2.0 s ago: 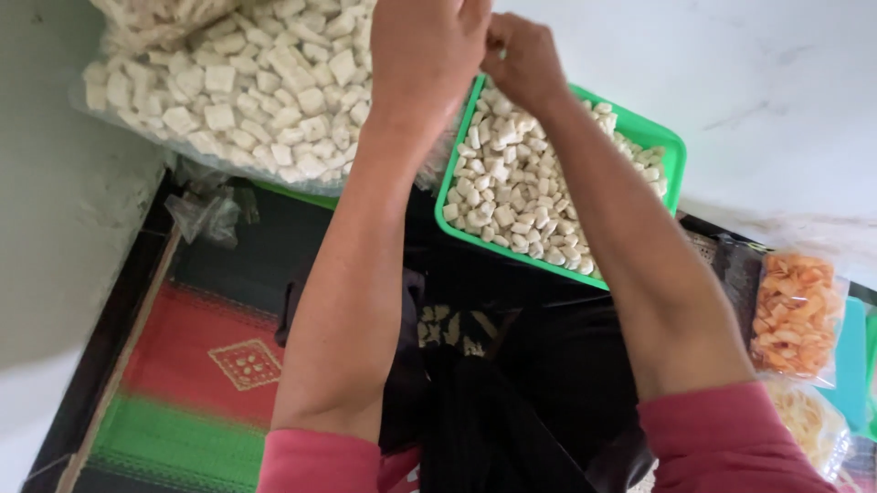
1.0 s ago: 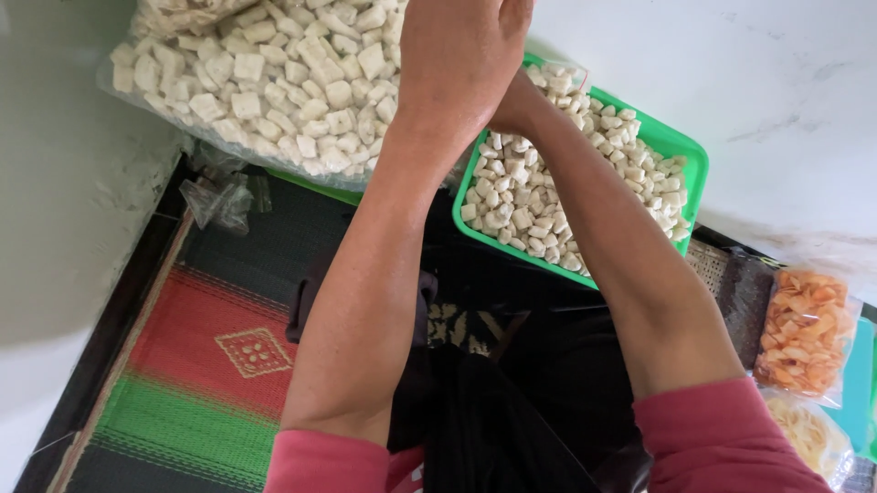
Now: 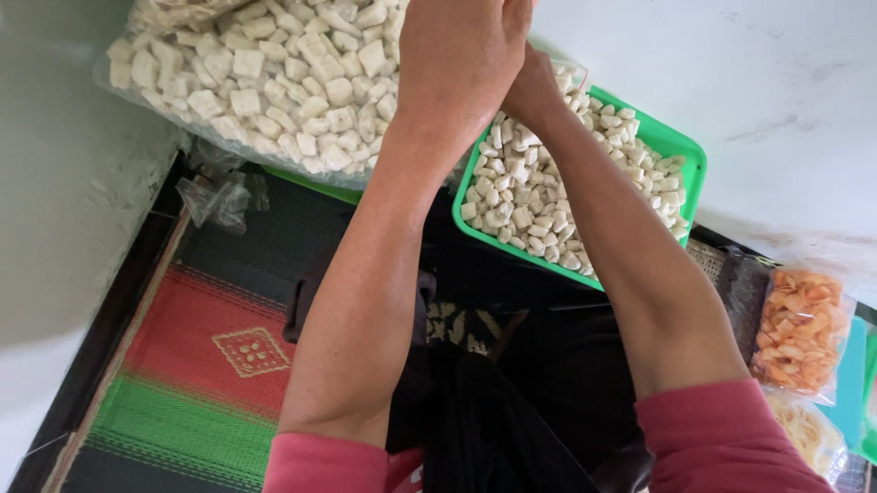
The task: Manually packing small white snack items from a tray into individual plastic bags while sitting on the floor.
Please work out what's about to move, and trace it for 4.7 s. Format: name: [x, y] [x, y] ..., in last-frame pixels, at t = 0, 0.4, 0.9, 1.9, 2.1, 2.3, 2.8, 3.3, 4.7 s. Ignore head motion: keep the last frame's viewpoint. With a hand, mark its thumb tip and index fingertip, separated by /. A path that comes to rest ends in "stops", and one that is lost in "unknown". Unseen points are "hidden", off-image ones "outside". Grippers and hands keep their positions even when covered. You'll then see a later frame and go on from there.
small clear zip bag with red seal: hidden hidden hidden [564, 116] [588, 121] [610, 126] [634, 144] [622, 146] [560, 117]
left hand: outside outside outside [573, 80]/[571, 65] [602, 111]/[597, 114] [626, 152]/[583, 131] [650, 171]/[608, 147] [646, 159]/[604, 140] [528, 100]/[545, 90]
right hand: [518, 109]/[527, 82] [492, 49]/[502, 12] [515, 28]/[515, 43] [596, 81]/[591, 81] [630, 94]/[619, 97] [702, 103]/[679, 94] [661, 147]/[648, 138] [639, 165]/[635, 158] [572, 177]/[565, 176]

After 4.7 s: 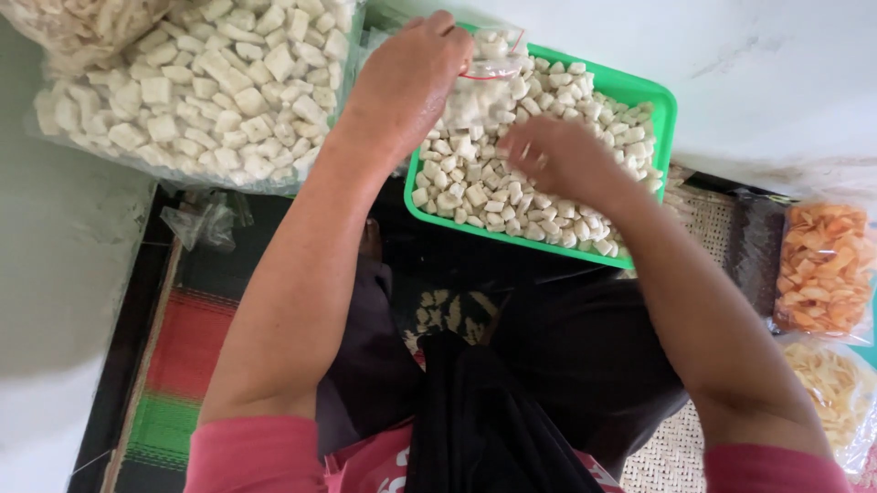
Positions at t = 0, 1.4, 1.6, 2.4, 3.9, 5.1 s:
small clear zip bag with red seal: [480, 93] [514, 124] [513, 126] [487, 93] [510, 121] [535, 115]
left hand: [443, 81]/[457, 68] [470, 119]/[490, 115] [466, 120]/[489, 121] [440, 87]/[459, 98] [477, 116]/[487, 121] [462, 114]/[495, 120]
right hand: [512, 152]/[506, 152] [544, 100]/[523, 93] [539, 106]/[533, 104] [483, 152]/[467, 137] [534, 93]/[538, 98] [663, 111]/[655, 109]

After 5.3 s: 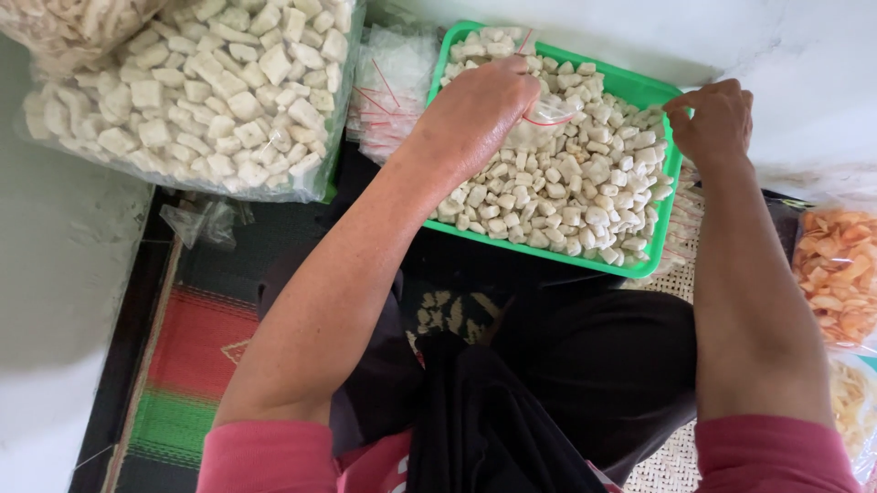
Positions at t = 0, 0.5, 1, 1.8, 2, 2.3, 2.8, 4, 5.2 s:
white snack piece: hidden hidden [611, 67] [553, 103] [550, 106] hidden hidden hidden hidden
left hand: [469, 117]/[502, 125] [486, 116]/[506, 122] [491, 111]/[509, 121] [502, 122]/[530, 105] [511, 122]/[522, 121] [518, 118]/[526, 123] [519, 122]/[528, 127] [482, 103]/[498, 116] [511, 102]/[516, 115]
right hand: [676, 109]/[664, 106] [613, 116]/[616, 111] [615, 78]/[622, 66] [562, 107]/[561, 93] [562, 112]/[570, 107] [567, 110]/[557, 97] [578, 115]/[544, 115] [608, 77]/[614, 68] [620, 78]/[579, 63]

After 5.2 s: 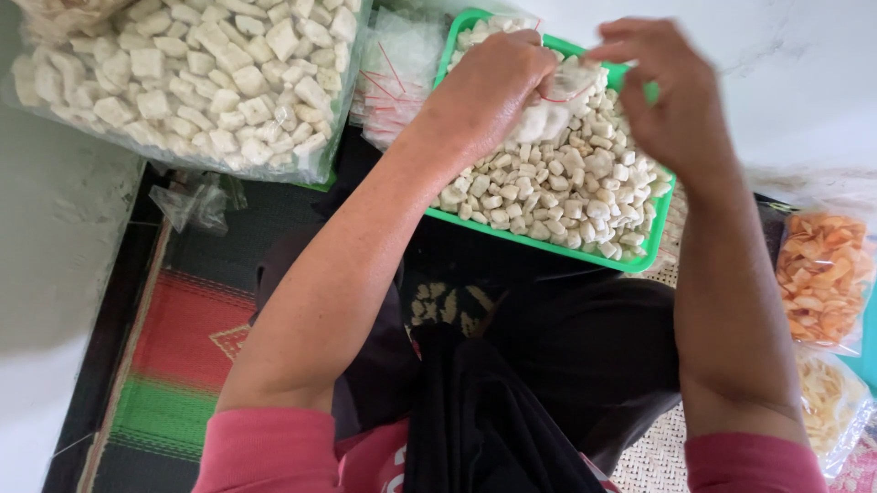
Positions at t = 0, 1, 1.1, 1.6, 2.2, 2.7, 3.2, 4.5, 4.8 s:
small clear zip bag with red seal: [552, 107] [537, 104] [539, 108] [534, 124] [535, 114] [540, 110] [536, 109] [534, 122] [535, 124]
left hand: [519, 94]/[525, 106] [477, 97]/[500, 104] [484, 96]/[502, 105] [501, 103]/[510, 116] [473, 101]/[500, 109] [468, 105]/[497, 104] [469, 102]/[496, 110] [505, 102]/[518, 108] [508, 100]/[521, 112]
right hand: [629, 73]/[590, 57] [602, 70]/[599, 69] [607, 57]/[604, 53] [562, 85]/[557, 96] [632, 66]/[614, 65] [603, 91]/[597, 81] [601, 92]/[595, 82] [567, 100]/[565, 88] [561, 128]/[564, 104]

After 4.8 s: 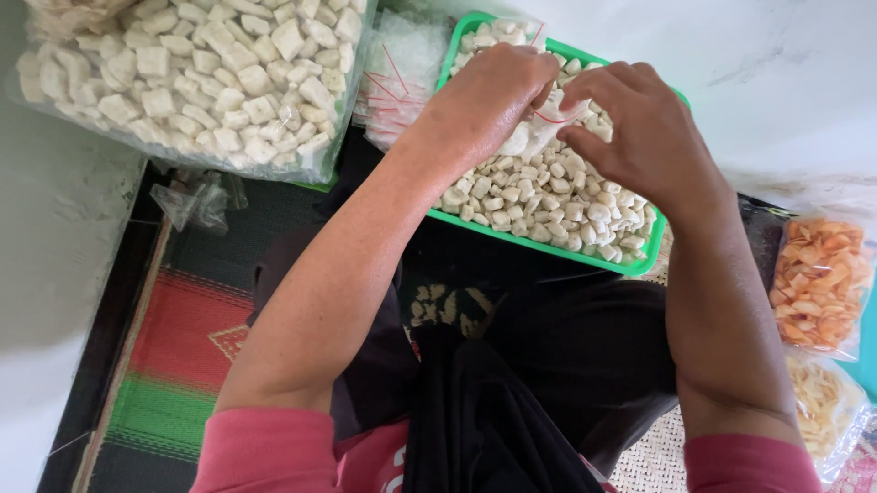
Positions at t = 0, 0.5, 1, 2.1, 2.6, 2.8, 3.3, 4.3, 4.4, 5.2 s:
small clear zip bag with red seal: [540, 126] [537, 132] [540, 120] [528, 117] [526, 116] [525, 115] [524, 117] [523, 116] [527, 119] [522, 127]
white snack piece: hidden hidden hidden hidden hidden hidden hidden [574, 74] [555, 88] hidden
left hand: [513, 102]/[526, 115] [499, 109]/[521, 111] [474, 107]/[514, 111] [459, 109]/[499, 109] [463, 105]/[498, 107] [461, 108]/[498, 107] [456, 110]/[497, 108] [473, 103]/[497, 109] [483, 106]/[500, 110] [504, 110]/[526, 99]
right hand: [566, 131]/[569, 107] [568, 110]/[545, 119] [629, 63]/[617, 59] [613, 86]/[602, 86] [611, 81]/[592, 72] [605, 86]/[595, 77] [601, 89]/[598, 80] [585, 69]/[588, 64] [565, 85]/[567, 80] [573, 98]/[540, 102]

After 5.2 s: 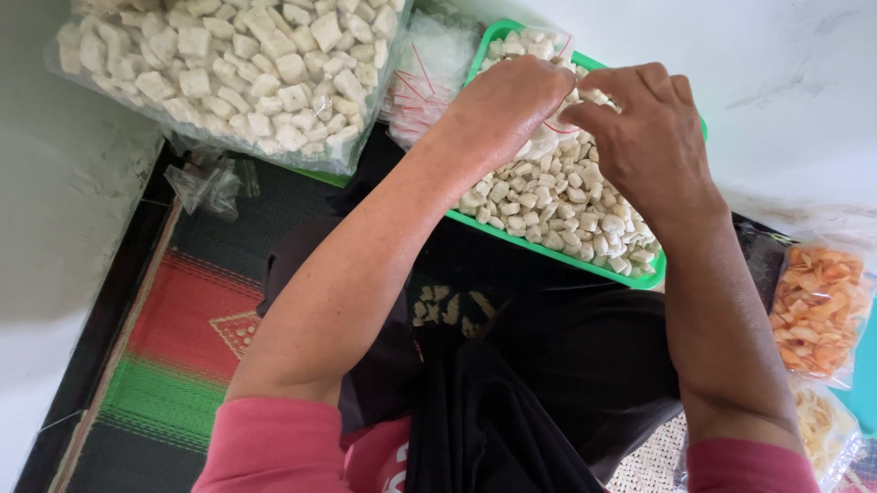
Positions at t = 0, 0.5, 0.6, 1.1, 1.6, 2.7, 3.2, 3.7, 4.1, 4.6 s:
small clear zip bag with red seal: [547, 134] [546, 111] [547, 112] [549, 114] [548, 109] [541, 103] stops
left hand: [531, 116]/[553, 107] [480, 98]/[520, 97] [483, 97]/[520, 99] [503, 96]/[527, 101] [484, 96]/[519, 100] [486, 84]/[515, 92] [486, 88]/[523, 85] [485, 87]/[521, 87] [488, 86]/[519, 88] [490, 86]/[512, 94]
right hand: [600, 109]/[567, 111] [608, 109]/[592, 116] [606, 110]/[591, 110] [589, 113]/[592, 100] [594, 107]/[593, 102] [526, 174]/[524, 161] [524, 166]/[527, 162] [528, 172]/[529, 158] stops

